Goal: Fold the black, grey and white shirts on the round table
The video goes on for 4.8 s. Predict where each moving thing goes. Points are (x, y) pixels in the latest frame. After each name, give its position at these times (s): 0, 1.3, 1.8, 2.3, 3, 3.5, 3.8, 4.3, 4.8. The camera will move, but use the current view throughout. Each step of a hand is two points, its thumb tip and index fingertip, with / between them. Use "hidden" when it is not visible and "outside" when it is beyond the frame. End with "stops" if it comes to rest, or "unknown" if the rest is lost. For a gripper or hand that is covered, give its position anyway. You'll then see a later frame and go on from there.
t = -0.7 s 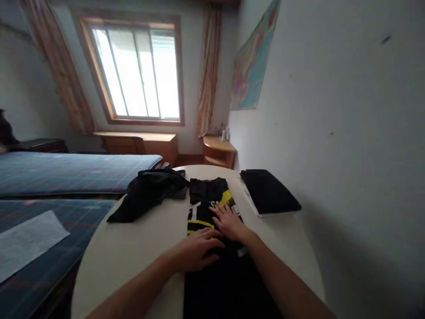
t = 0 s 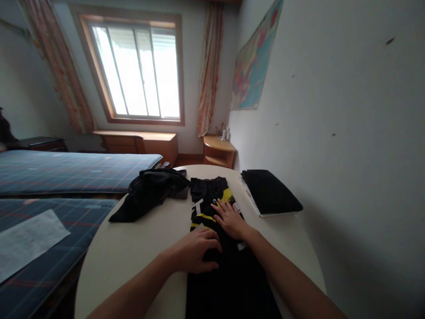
black T-shirt with yellow and white print: (222, 248) (226, 256) (225, 236) (218, 219) (217, 219) (215, 212) (217, 205) (213, 203) (215, 207)
left hand: (216, 270)/(222, 256) (191, 276)/(202, 282) (194, 214)/(198, 213) (193, 211)/(196, 206) (200, 246)/(199, 237) (202, 241)/(205, 239) (202, 198)/(203, 196) (209, 216)/(209, 212) (199, 235)/(203, 236)
right hand: (215, 217)/(212, 205) (266, 278)/(257, 275) (253, 215)/(247, 212) (239, 209)/(237, 200) (236, 254)/(233, 237) (232, 241)/(227, 241) (229, 195)/(227, 195) (219, 217)/(218, 214) (232, 235)/(227, 236)

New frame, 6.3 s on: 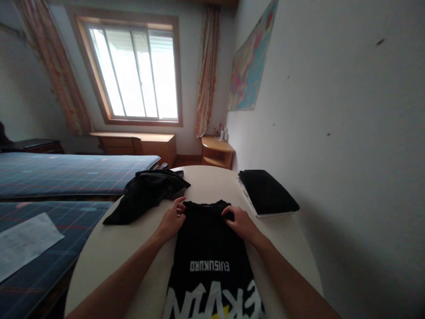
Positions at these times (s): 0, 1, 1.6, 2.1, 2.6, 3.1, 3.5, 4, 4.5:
black T-shirt with yellow and white print: (209, 257) (209, 250) (209, 252) (209, 253) (210, 251) (210, 249) (211, 238) (212, 226) (214, 232)
left hand: (184, 216)/(186, 199) (186, 206)/(183, 191) (194, 216)/(194, 204) (194, 218)/(188, 206) (185, 208)/(182, 195) (184, 204)/(189, 198) (191, 201)/(190, 193) (192, 203)/(188, 198) (187, 251)/(192, 239)
right hand: (227, 219)/(222, 216) (227, 204)/(228, 191) (214, 217)/(215, 207) (214, 219)/(218, 209) (227, 207)/(228, 197) (228, 201)/(228, 199) (229, 202)/(229, 191) (235, 201)/(237, 197) (247, 245)/(244, 233)

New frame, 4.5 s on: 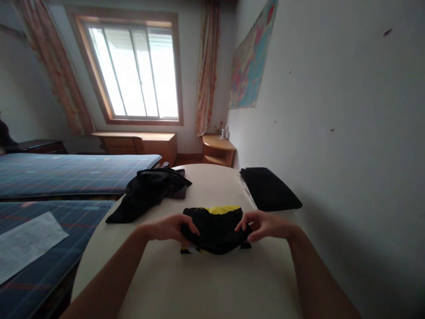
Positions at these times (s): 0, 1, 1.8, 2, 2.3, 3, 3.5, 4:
black T-shirt with yellow and white print: (216, 229) (215, 231) (215, 229) (211, 231) (213, 234) (221, 255) (233, 225) (250, 178)
left hand: (189, 248)/(194, 236) (185, 211)/(191, 209) (213, 235)/(211, 212) (209, 239)/(205, 213) (203, 225)/(202, 208) (195, 221)/(200, 205) (199, 217)/(199, 205) (200, 220)/(200, 206)
right hand: (249, 242)/(246, 231) (236, 206)/(231, 206) (215, 217)/(213, 203) (211, 227)/(213, 210) (213, 222)/(215, 214) (217, 223)/(222, 225) (234, 201)/(234, 200) (249, 160)/(252, 159)

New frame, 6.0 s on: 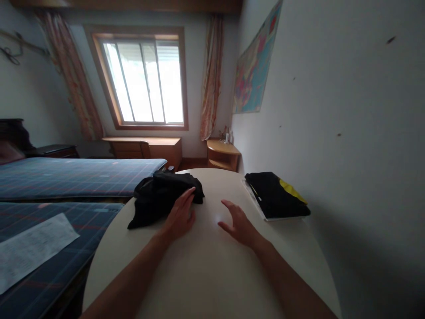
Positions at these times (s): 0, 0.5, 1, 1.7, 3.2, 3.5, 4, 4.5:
black Nike T-shirt: (163, 198) (203, 202) (212, 214) (212, 217) (206, 233) (201, 224) (197, 229) (189, 216)
left hand: (192, 209)/(197, 193) (197, 224)/(207, 202) (202, 216)/(208, 211) (191, 206)/(194, 207) (216, 247)/(222, 226) (201, 208)/(203, 212) (203, 222)/(204, 203) (175, 197)/(172, 194)
right hand: (221, 222)/(221, 201) (238, 201)/(238, 203) (250, 199)/(249, 197) (248, 204)/(246, 203) (237, 217)/(234, 207) (235, 213)/(232, 197) (235, 222)/(233, 218) (223, 235)/(221, 208)

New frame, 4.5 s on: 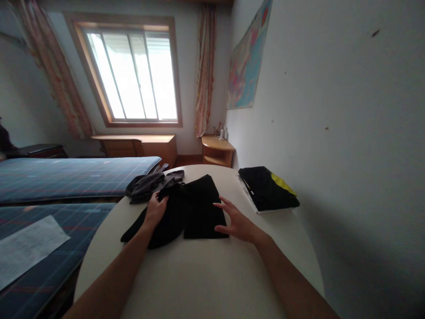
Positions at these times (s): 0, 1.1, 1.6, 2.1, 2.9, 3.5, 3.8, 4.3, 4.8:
black Nike T-shirt: (182, 213) (190, 219) (194, 217) (193, 209) (204, 225) (206, 232) (194, 216) (198, 214) (199, 211)
left hand: (167, 194)/(164, 191) (146, 189)/(143, 185) (187, 215)/(192, 208) (175, 198)/(177, 199) (195, 215)/(198, 212) (182, 219)/(187, 215) (165, 198)/(167, 197) (207, 252)/(217, 234) (187, 212)/(192, 208)
right hand: (216, 229)/(214, 203) (238, 202)/(237, 204) (230, 212)/(226, 202) (250, 193)/(247, 190) (245, 198)/(242, 189) (248, 205)/(237, 195) (251, 192)/(254, 184) (244, 210)/(239, 189) (251, 196)/(248, 186)

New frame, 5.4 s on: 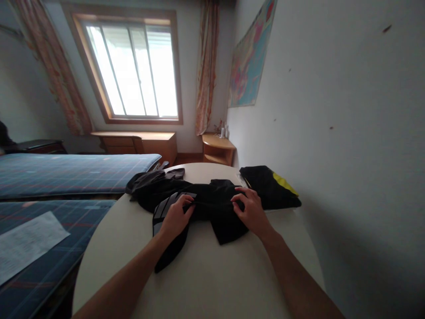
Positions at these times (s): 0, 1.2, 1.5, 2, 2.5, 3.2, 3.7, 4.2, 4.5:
black Nike T-shirt: (203, 206) (213, 243) (212, 249) (209, 247) (200, 247) (195, 250) (200, 250) (201, 251) (201, 254)
left hand: (193, 205)/(193, 201) (206, 238)/(213, 221) (207, 250)/(214, 242) (198, 222)/(199, 210) (187, 213)/(187, 200) (159, 195)/(157, 192) (197, 219)/(195, 205) (202, 208)/(198, 200) (197, 215)/(193, 202)
right hand: (236, 204)/(232, 201) (224, 224)/(220, 215) (224, 224)/(223, 224) (224, 230)/(220, 223) (213, 309)/(218, 309) (224, 219)/(222, 204) (217, 213)/(228, 193) (219, 210)/(226, 196) (215, 215)/(224, 204)

